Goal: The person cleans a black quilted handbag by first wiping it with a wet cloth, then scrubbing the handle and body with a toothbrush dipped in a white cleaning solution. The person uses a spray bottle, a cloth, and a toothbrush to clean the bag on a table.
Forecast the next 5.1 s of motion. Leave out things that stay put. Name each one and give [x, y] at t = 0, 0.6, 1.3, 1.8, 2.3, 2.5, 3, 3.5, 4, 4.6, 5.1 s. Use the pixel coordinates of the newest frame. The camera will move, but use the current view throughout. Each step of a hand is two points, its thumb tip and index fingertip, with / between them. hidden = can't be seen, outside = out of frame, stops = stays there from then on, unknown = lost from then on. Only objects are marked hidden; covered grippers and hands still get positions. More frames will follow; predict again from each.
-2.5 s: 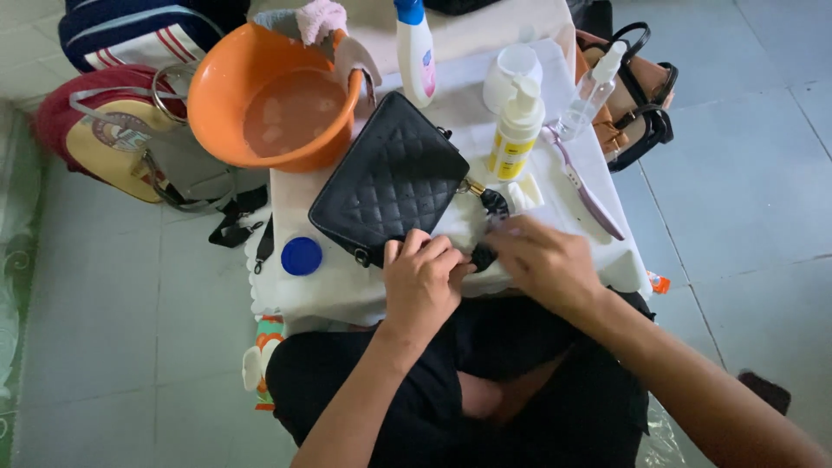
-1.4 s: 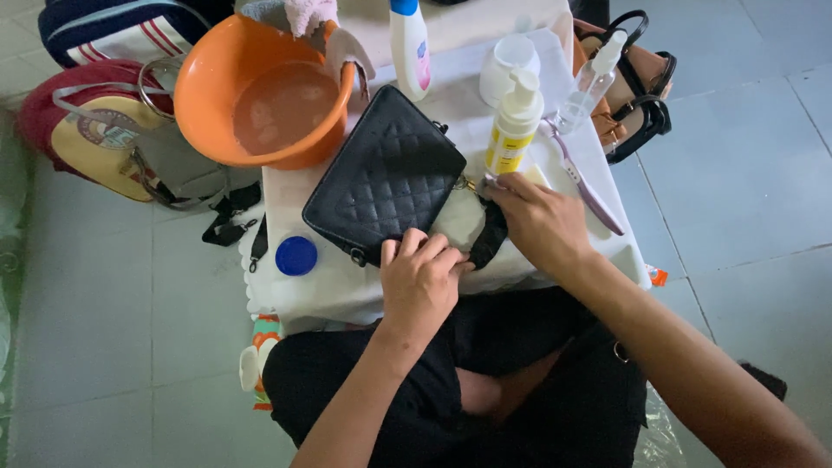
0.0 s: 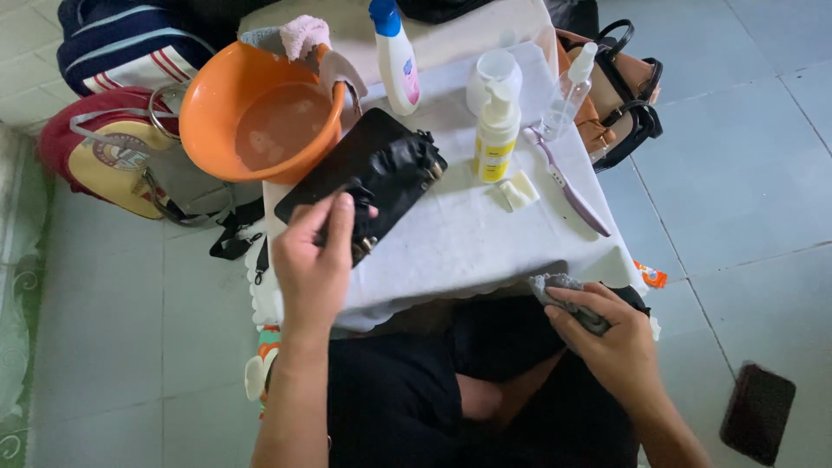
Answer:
black quilted handbag: [364, 182] [364, 195] [393, 209] [388, 207] [382, 207] [384, 204] [380, 206] [381, 206] [378, 211] [385, 205] [388, 206]
gray wiping cloth: [569, 299] [560, 299] [524, 284] [528, 288] [531, 287] [534, 287] [537, 291] [535, 229] [430, 179] [412, 241] [405, 306]
left hand: [349, 205]/[361, 198] [313, 173]/[339, 171] [333, 212]/[345, 187] [307, 211]/[331, 180] [355, 222]/[316, 167] [341, 218]/[316, 169] [340, 230]/[323, 193] [330, 228]/[324, 189] [321, 223]/[331, 197] [324, 224]/[331, 197] [327, 233]/[323, 195]
right hand: [552, 320]/[553, 294] [543, 319]/[543, 296] [504, 304]/[504, 278] [510, 308]/[509, 284] [513, 307]/[512, 283] [515, 307]/[514, 284] [519, 309]/[520, 285] [513, 234]/[527, 191] [433, 187]/[425, 185] [411, 253]/[400, 255] [419, 311]/[404, 303]

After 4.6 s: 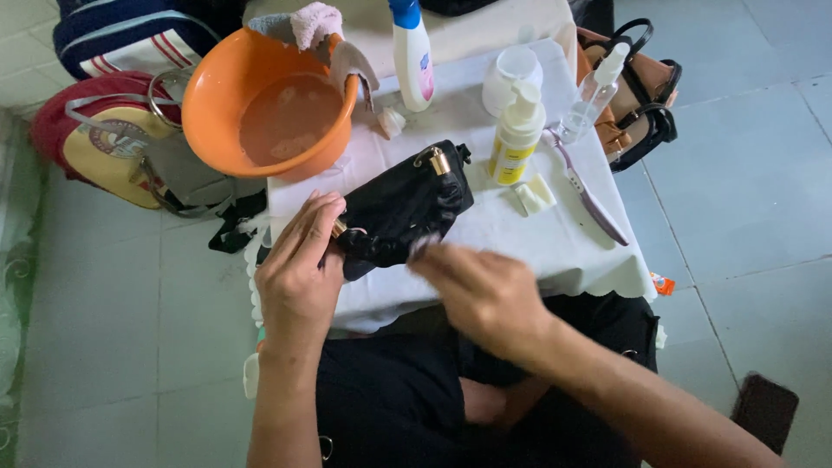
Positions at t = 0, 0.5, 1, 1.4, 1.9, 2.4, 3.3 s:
black quilted handbag: [398, 208] [399, 209] [404, 211] [414, 216] [416, 212] [422, 224] [405, 215]
gray wiping cloth: [425, 247] [415, 313] [588, 262] [312, 36] [298, 112] stops
left hand: [332, 226]/[341, 198] [334, 235]/[332, 196] [344, 230]/[338, 216] [349, 251]/[343, 239] [345, 247]/[340, 231] [349, 223]/[339, 202] [515, 232]/[511, 224]
right hand: [427, 262]/[415, 263] [431, 322]/[415, 313] [571, 271]/[563, 244] [332, 69]/[281, 20] [278, 98]/[281, 45] [518, 118]/[461, 103] [411, 293]/[396, 292]

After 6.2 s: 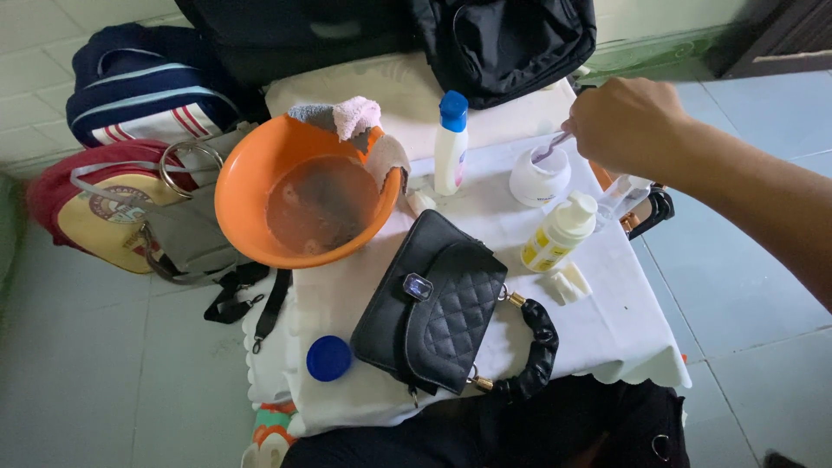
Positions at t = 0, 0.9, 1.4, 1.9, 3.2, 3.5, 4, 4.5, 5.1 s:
purple and white toothbrush: [569, 134] [580, 142] [608, 137] [744, 275] [616, 384] [606, 379] [598, 395] [591, 405] [586, 403]
right hand: [582, 128]/[588, 129] [593, 130]/[596, 138] [641, 122]/[644, 126] [791, 296]/[770, 284] [651, 410]/[632, 385] [639, 404]/[621, 384] [634, 419]/[614, 401] [627, 435]/[610, 415] [619, 435]/[603, 415]

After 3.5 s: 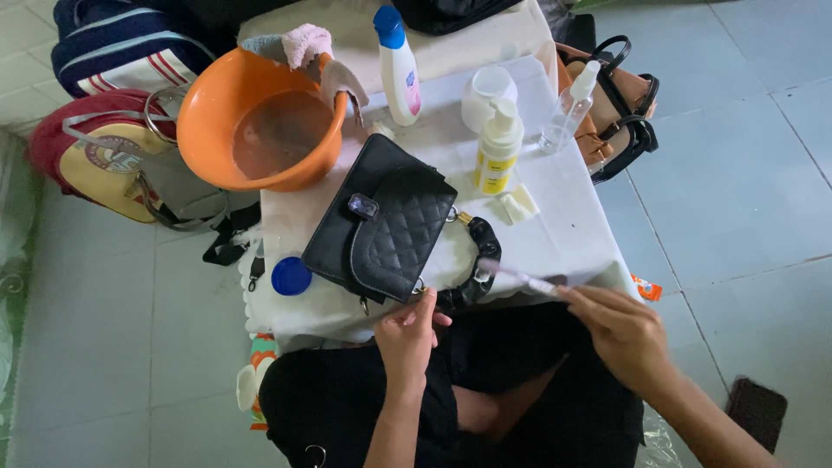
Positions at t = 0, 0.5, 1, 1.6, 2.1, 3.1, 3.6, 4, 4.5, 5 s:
purple and white toothbrush: [542, 286] [531, 299] [523, 308] [518, 306] [533, 290] [526, 285] [530, 275] [540, 282] [530, 305] [523, 290]
right hand: [577, 310]/[560, 293] [569, 323]/[550, 306] [560, 337]/[543, 318] [554, 336]/[537, 317] [558, 318]/[548, 299] [579, 294]/[548, 290] [580, 292]/[547, 281] [589, 304]/[558, 286] [562, 326]/[547, 309] [555, 326]/[539, 298]

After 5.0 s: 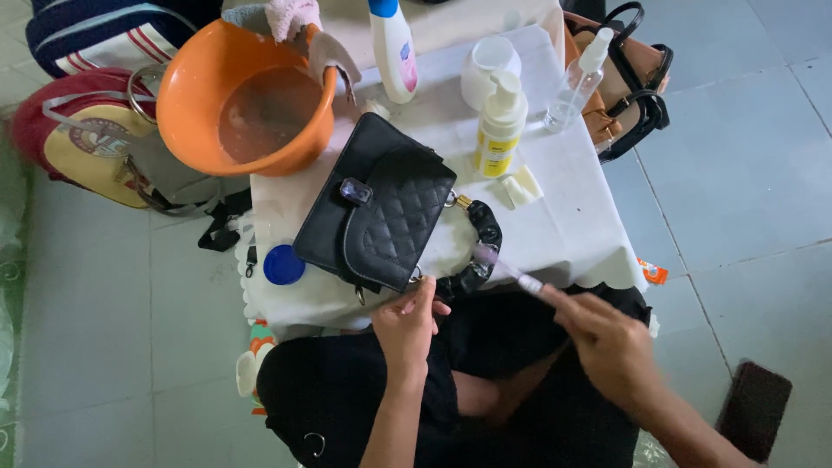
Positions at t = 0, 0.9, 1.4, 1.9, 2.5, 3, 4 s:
purple and white toothbrush: [529, 283] [507, 316] [514, 310] [490, 324] [492, 337] [486, 328] [503, 338]
right hand: [562, 321]/[546, 292] [539, 346]/[524, 321] [541, 343]/[527, 318] [513, 356]/[504, 332] [507, 373]/[502, 342] [500, 369]/[497, 334] [523, 377]/[516, 345]

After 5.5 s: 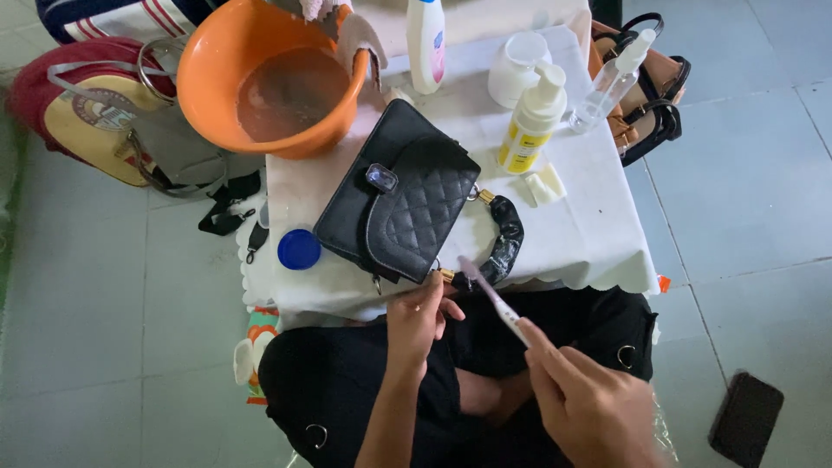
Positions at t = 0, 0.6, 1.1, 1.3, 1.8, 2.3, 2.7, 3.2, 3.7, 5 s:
purple and white toothbrush: [508, 316] [514, 320] [527, 321] [509, 314] [505, 311] [533, 306] [541, 307] [556, 298] [539, 289] [571, 277]
right hand: [541, 358]/[525, 326] [550, 350]/[533, 326] [562, 344]/[545, 324] [549, 338]/[530, 318] [545, 339]/[528, 314] [564, 343]/[551, 316] [564, 345]/[553, 323] [577, 332]/[567, 313] [573, 315]/[559, 296] [605, 307]/[595, 286]

